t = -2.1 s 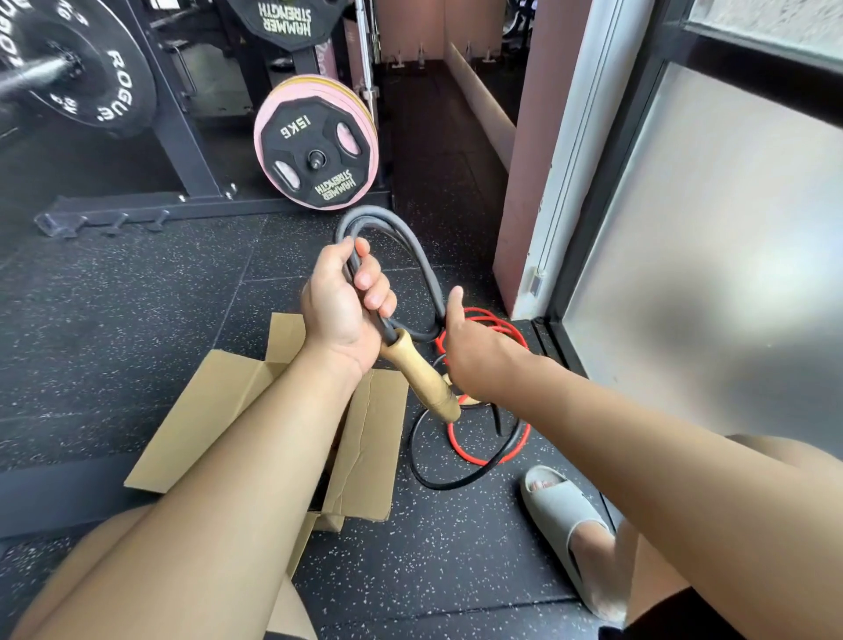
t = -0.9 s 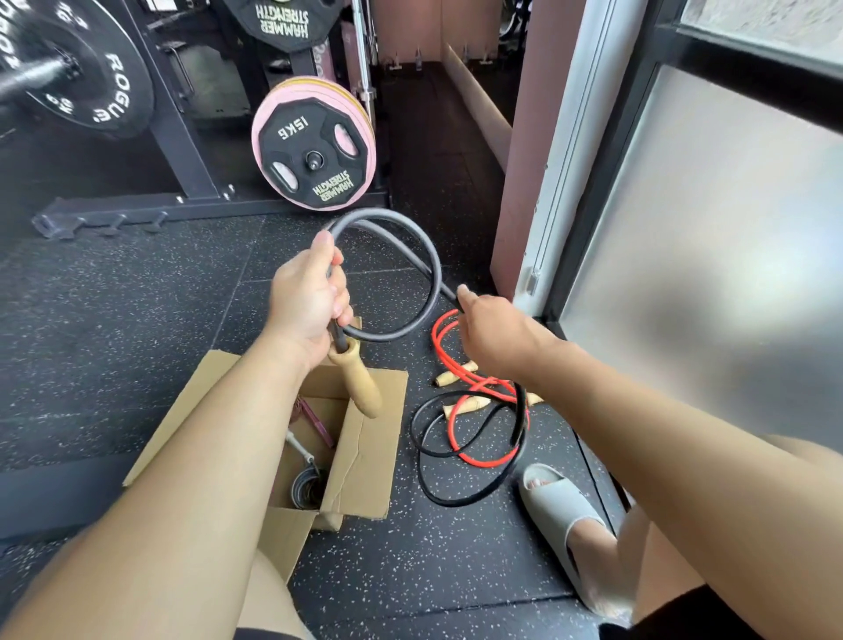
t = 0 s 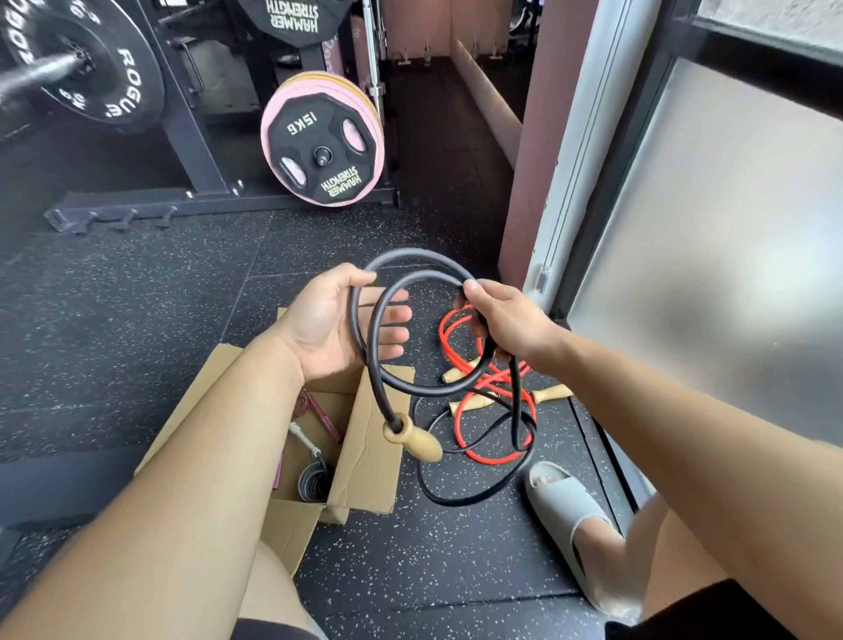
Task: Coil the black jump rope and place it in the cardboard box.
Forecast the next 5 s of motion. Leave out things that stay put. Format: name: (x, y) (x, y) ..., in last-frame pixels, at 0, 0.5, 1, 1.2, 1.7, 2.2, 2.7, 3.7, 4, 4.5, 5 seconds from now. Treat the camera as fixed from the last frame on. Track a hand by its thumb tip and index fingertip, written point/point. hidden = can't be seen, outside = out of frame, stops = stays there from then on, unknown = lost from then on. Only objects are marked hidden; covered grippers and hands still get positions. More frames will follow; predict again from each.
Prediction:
black jump rope with wooden handles: (441, 388) (446, 389) (446, 410) (447, 411) (456, 438) (444, 390) (415, 359) (418, 381) (379, 400) (369, 372) (415, 294)
left hand: (386, 277)/(417, 307) (410, 308)/(388, 268) (398, 298)/(370, 324) (398, 292)/(371, 322) (429, 301)/(446, 337) (382, 249)/(378, 287) (323, 232)/(335, 266) (422, 281)/(411, 310) (423, 325)/(407, 342) (412, 282)/(404, 304) (380, 262)/(353, 286)
right hand: (469, 277)/(459, 308) (480, 268)/(471, 307) (476, 278)/(469, 301) (478, 272)/(462, 291) (465, 282)/(459, 304) (487, 277)/(475, 293) (462, 349)/(457, 342) (434, 395)/(415, 398) (424, 388)/(422, 359) (454, 350)/(461, 323) (502, 353)/(475, 338)

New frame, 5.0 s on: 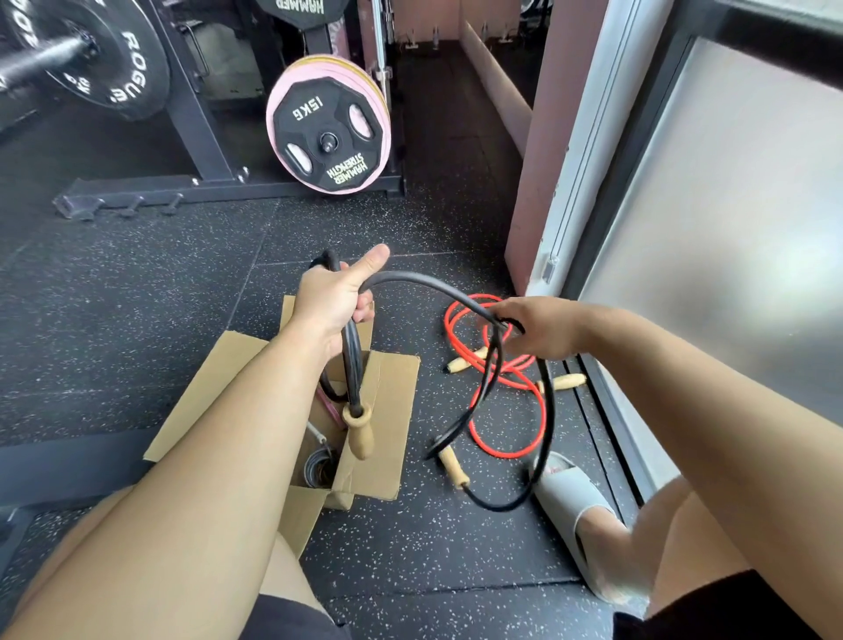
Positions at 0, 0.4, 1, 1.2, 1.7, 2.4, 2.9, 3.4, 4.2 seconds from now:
black jump rope with wooden handles: (421, 281) (423, 268) (433, 199) (447, 212) (400, 158) outside (418, 196) (346, 282) (412, 300)
left hand: (386, 249)/(359, 273) (379, 244)/(372, 272) (261, 137)/(234, 167) outside/(100, 43) outside unknown
right hand: (509, 342)/(482, 326) (554, 295)/(511, 280) (654, 273)/(619, 247) (701, 271)/(665, 250) (708, 313)/(664, 289) (577, 360)/(573, 381) (388, 149)/(355, 172) (473, 150)/(469, 175) (462, 304)/(426, 269)

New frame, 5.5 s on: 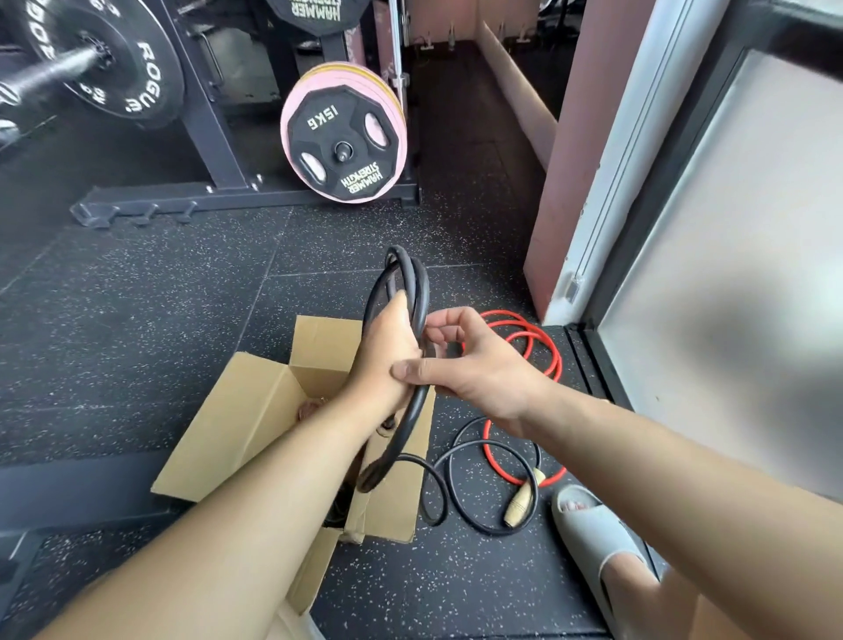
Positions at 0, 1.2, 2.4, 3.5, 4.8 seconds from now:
black jump rope with wooden handles: (411, 409) (431, 361) (416, 398) (463, 403) (456, 364)
left hand: (417, 317)/(417, 322) (355, 239)/(376, 266) (443, 297)/(449, 348) (438, 316)/(418, 310) (421, 305)/(416, 294)
right hand: (397, 374)/(419, 333) (491, 314)/(473, 290) (429, 408)/(445, 384) (485, 275)/(498, 288) (469, 342)/(475, 322)

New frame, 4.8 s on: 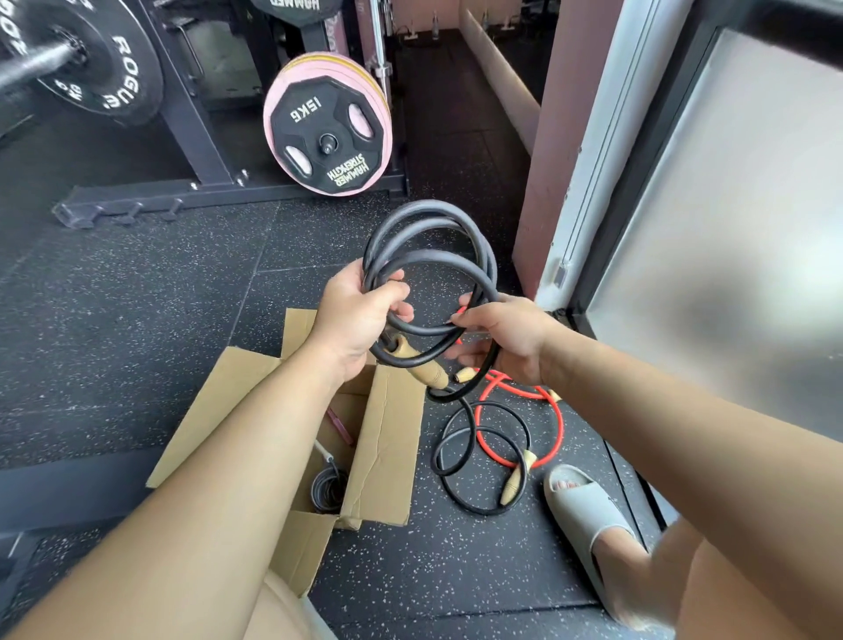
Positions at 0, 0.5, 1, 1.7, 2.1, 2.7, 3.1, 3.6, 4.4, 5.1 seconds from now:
black jump rope with wooden handles: (441, 346) (442, 351) (453, 388) (453, 392) (453, 390) (409, 307) (399, 305) (409, 322) (416, 386) (453, 402)
left hand: (405, 288)/(399, 277) (400, 318)/(391, 283) (402, 351)/(423, 325) (397, 260)/(417, 287) (401, 250)/(419, 288) (297, 200)/(317, 223) (293, 204)/(312, 228) (366, 222)/(372, 252) (450, 304)/(452, 331) (476, 376)/(457, 366)
right hand: (453, 324)/(459, 304) (462, 307)/(467, 302) (458, 275)/(473, 236) (459, 292)/(451, 282) (466, 267)/(466, 280) (463, 281)/(441, 315) (446, 288)/(431, 313) (467, 353)/(463, 334) (408, 406)/(437, 372) (441, 380)/(420, 328)

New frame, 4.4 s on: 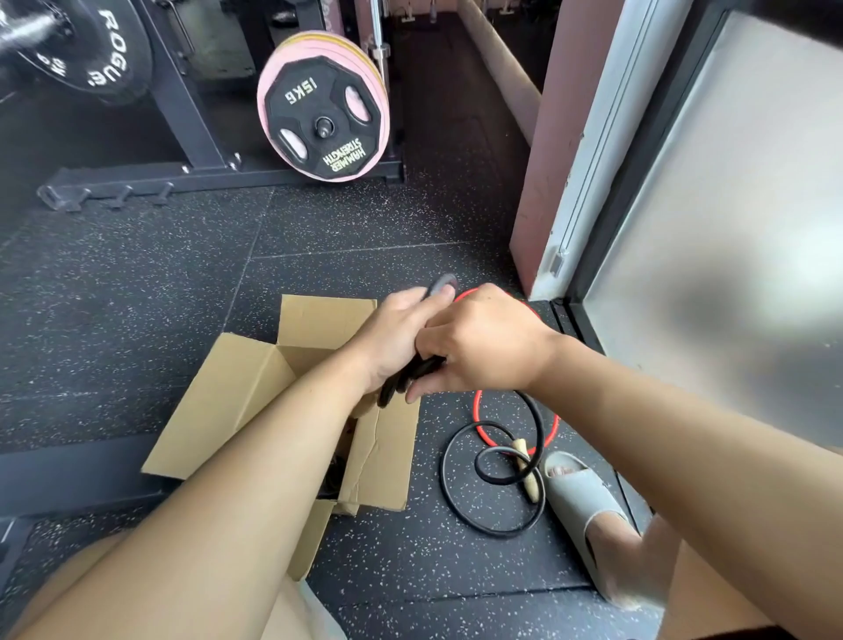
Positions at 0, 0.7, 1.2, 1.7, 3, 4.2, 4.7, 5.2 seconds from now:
black jump rope with wooden handles: (419, 369) (457, 385) (459, 385) (460, 374) (413, 354) (394, 333) (405, 310) (405, 336)
left hand: (454, 287)/(455, 315) (481, 359)/(461, 349) (437, 311)/(452, 309) (410, 303)/(415, 285) (456, 278)/(422, 255) (397, 304)/(400, 246) (400, 273)/(394, 281) (418, 297)/(403, 313)
right hand: (411, 389)/(440, 356) (444, 363)/(422, 311) (478, 332)/(431, 286) (463, 296)/(454, 285) (407, 322)/(404, 327) (444, 370)/(436, 382) (435, 345)/(444, 346) (505, 223)/(490, 254)

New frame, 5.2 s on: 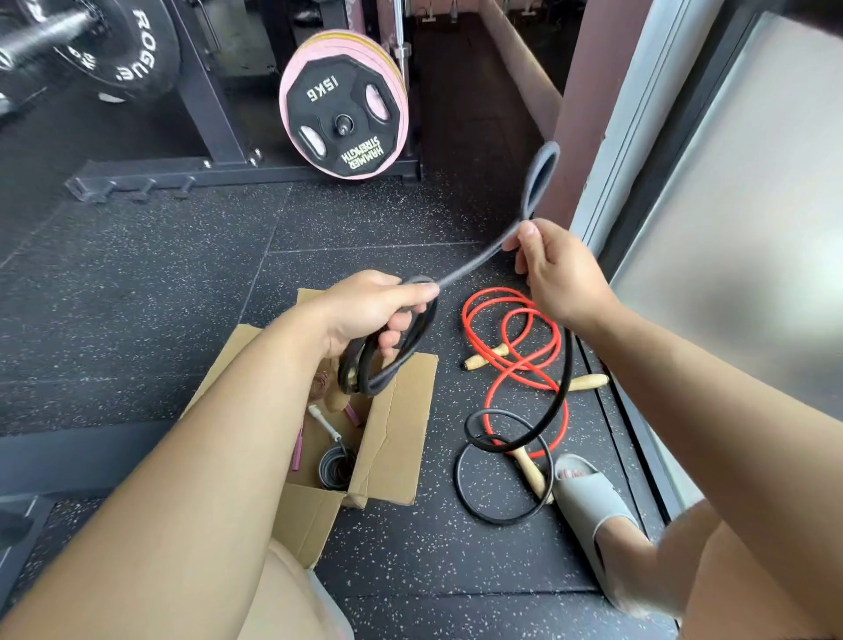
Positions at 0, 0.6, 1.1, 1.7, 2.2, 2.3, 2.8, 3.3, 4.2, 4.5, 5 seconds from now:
black jump rope with wooden handles: (421, 330) (457, 365) (454, 328) (433, 302) (423, 312) (419, 310) (413, 285) (433, 158) hidden hidden hidden
left hand: (436, 292)/(421, 307) (420, 269)/(412, 294) (394, 201)/(404, 230) (363, 180)/(373, 208) (361, 197)/(369, 222) (361, 198)/(366, 222) (327, 175)/(337, 201) outside unknown
right hand: (525, 221)/(509, 251) (484, 326)/(461, 303) (490, 330)/(484, 301) (470, 319)/(475, 305) (475, 292)/(457, 302) (479, 288)/(456, 288) (489, 261)/(499, 260) (531, 53)/(498, 82) unknown

